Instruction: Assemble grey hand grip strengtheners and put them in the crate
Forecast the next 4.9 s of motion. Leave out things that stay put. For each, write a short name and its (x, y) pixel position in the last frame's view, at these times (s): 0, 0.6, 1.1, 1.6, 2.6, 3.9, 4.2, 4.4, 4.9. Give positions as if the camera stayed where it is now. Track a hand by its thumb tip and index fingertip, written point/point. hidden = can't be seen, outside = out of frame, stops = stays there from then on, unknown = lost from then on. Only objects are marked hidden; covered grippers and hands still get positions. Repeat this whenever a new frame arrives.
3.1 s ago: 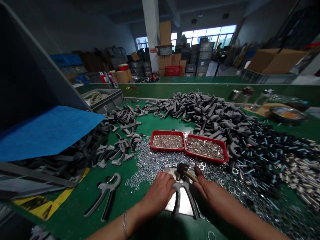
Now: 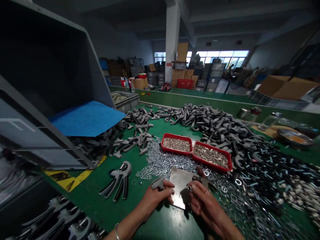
short grey gripper handle: (159, 184) (164, 192) (170, 192) (175, 188) (187, 189) (193, 194) (189, 193) (191, 194) (187, 193)
steel tension spring: (190, 188) (181, 192) (197, 191) (187, 193) (181, 182) (188, 182) (183, 179) (185, 179) (181, 177)
adjusting screw with black knob: hidden hidden hidden hidden hidden hidden (275, 199) (227, 197) (205, 196)
left hand: (173, 188)/(172, 187) (178, 191)/(179, 191) (174, 197)/(175, 184) (177, 193)/(176, 180) (188, 183)/(189, 188) (198, 187)/(196, 194) (191, 181)/(191, 189) (192, 181)/(195, 188) (187, 179)/(191, 184)
right hand: (192, 185)/(191, 188) (185, 191)/(184, 188) (195, 193)/(194, 190) (185, 194)/(185, 190) (206, 194)/(201, 191) (267, 210)/(262, 207) (273, 207)/(270, 203) (235, 200)/(237, 194) (208, 199)/(211, 195)

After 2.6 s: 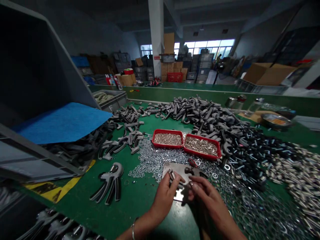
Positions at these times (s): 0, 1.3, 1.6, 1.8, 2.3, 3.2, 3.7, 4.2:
short grey gripper handle: (178, 181) (183, 186) (180, 185) (181, 186) (178, 185) (177, 190) (174, 192) (174, 201)
steel tension spring: (172, 175) (180, 175) (174, 172) (175, 173) (171, 171) (177, 182) (171, 182) (175, 197)
adjusting screw with black knob: hidden hidden (259, 179) (215, 184) (195, 186) (183, 196) (180, 199) (183, 204)
left hand: (179, 176)/(181, 181) (188, 178)/(187, 185) (182, 174)/(183, 181) (181, 174)/(185, 179) (176, 173)/(182, 177) (182, 185)/(180, 190) (175, 184)/(174, 191) (181, 198)/(181, 200)
right hand: (196, 184)/(192, 181) (253, 190)/(249, 188) (258, 187)/(255, 183) (223, 185)/(225, 180) (197, 189)/(200, 184) (185, 192)/(183, 204) (176, 205)/(181, 208) (184, 194)/(182, 220)

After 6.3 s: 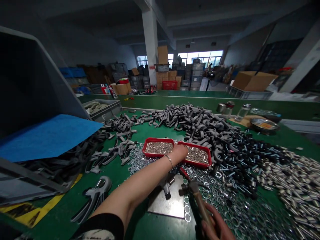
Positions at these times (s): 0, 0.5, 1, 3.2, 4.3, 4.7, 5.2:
wooden-handled claw hammer: (201, 206) (198, 205) (195, 203) (198, 199) stops
short grey gripper handle: (165, 189) (164, 189) (165, 190) (179, 201) (171, 235) outside (165, 202)
steel tension spring: (171, 181) (171, 181) (171, 181) (181, 189) (171, 216) (172, 217) (172, 186)
adjusting screw with black knob: (168, 195) (167, 196) (168, 197) hidden hidden hidden (177, 203)
long hooked grey gripper handle: hidden hidden hidden (177, 133) (159, 218) (164, 219) (160, 191)
left hand: (187, 153)/(187, 151) (165, 179)/(165, 181) (169, 190)/(166, 177) (180, 140)/(180, 138) (162, 234)/(161, 217) outside/(165, 214) (180, 157)/(180, 159)

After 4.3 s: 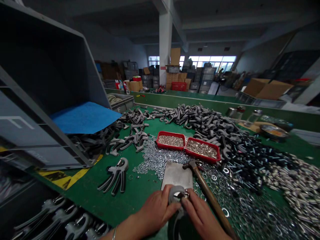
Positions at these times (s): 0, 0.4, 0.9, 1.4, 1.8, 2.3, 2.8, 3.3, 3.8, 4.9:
short grey gripper handle: (184, 208) (183, 216) (177, 186) (177, 186) (177, 186) (176, 188) (177, 187) (181, 185) (182, 185) (176, 186)
steel tension spring: (184, 194) (184, 196) (183, 174) (183, 174) (183, 174) (183, 175) (184, 174) hidden hidden (176, 169)
long hooked grey gripper handle: (173, 195) (177, 197) (172, 176) (172, 176) (172, 176) (176, 172) (178, 169) (180, 171) (179, 171) (184, 180)
left hand: (178, 204)/(176, 194) (185, 212)/(179, 193) (192, 150)/(191, 152) (193, 145)/(193, 147) (178, 155)/(179, 156) (178, 171)/(177, 174) (179, 171)/(177, 174) (185, 186)/(181, 178) (180, 188)/(181, 174) (171, 179)/(172, 170)
right hand: (183, 201)/(179, 198) (179, 195)/(175, 196) (202, 149)/(201, 150) (199, 147)/(197, 148) (207, 169)/(204, 170) unknown

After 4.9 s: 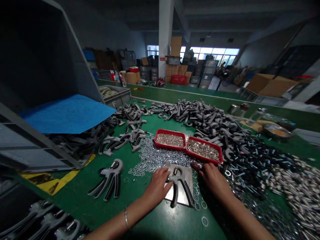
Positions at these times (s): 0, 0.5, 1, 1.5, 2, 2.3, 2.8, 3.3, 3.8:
wooden-handled claw hammer: (211, 194) (211, 194) (211, 194) (211, 194) (211, 194) (211, 194) (211, 194) (219, 192) (192, 186)
left hand: (171, 183)/(172, 173) (167, 140)/(168, 140) (163, 137)/(163, 138) (178, 176)/(177, 177) (178, 182)/(179, 179) (173, 177)/(177, 175) (170, 144)/(171, 146) (169, 141)/(167, 138) (165, 140)/(167, 141)
right hand: (202, 171)/(204, 173) (182, 146)/(182, 149) (174, 139)/(175, 140) (185, 174)/(187, 178) (183, 176)/(183, 180) (181, 178)/(180, 180) (185, 181)/(181, 177) (224, 204)/(228, 204) (196, 188)/(194, 197)

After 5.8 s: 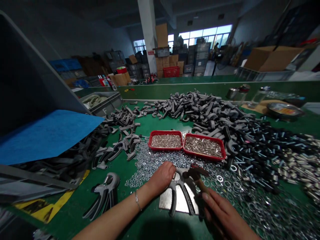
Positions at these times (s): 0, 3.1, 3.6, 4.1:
short grey gripper handle: (174, 195) (90, 197) stops
long hooked grey gripper handle: (185, 191) (107, 195) stops
short grey gripper handle: hidden (133, 201) (154, 192) (150, 203)
steel tension spring: hidden hidden (176, 196) (170, 210)
left hand: (175, 172)/(176, 174) (136, 197)/(138, 195) (148, 187)/(155, 185) (162, 202)/(166, 200)

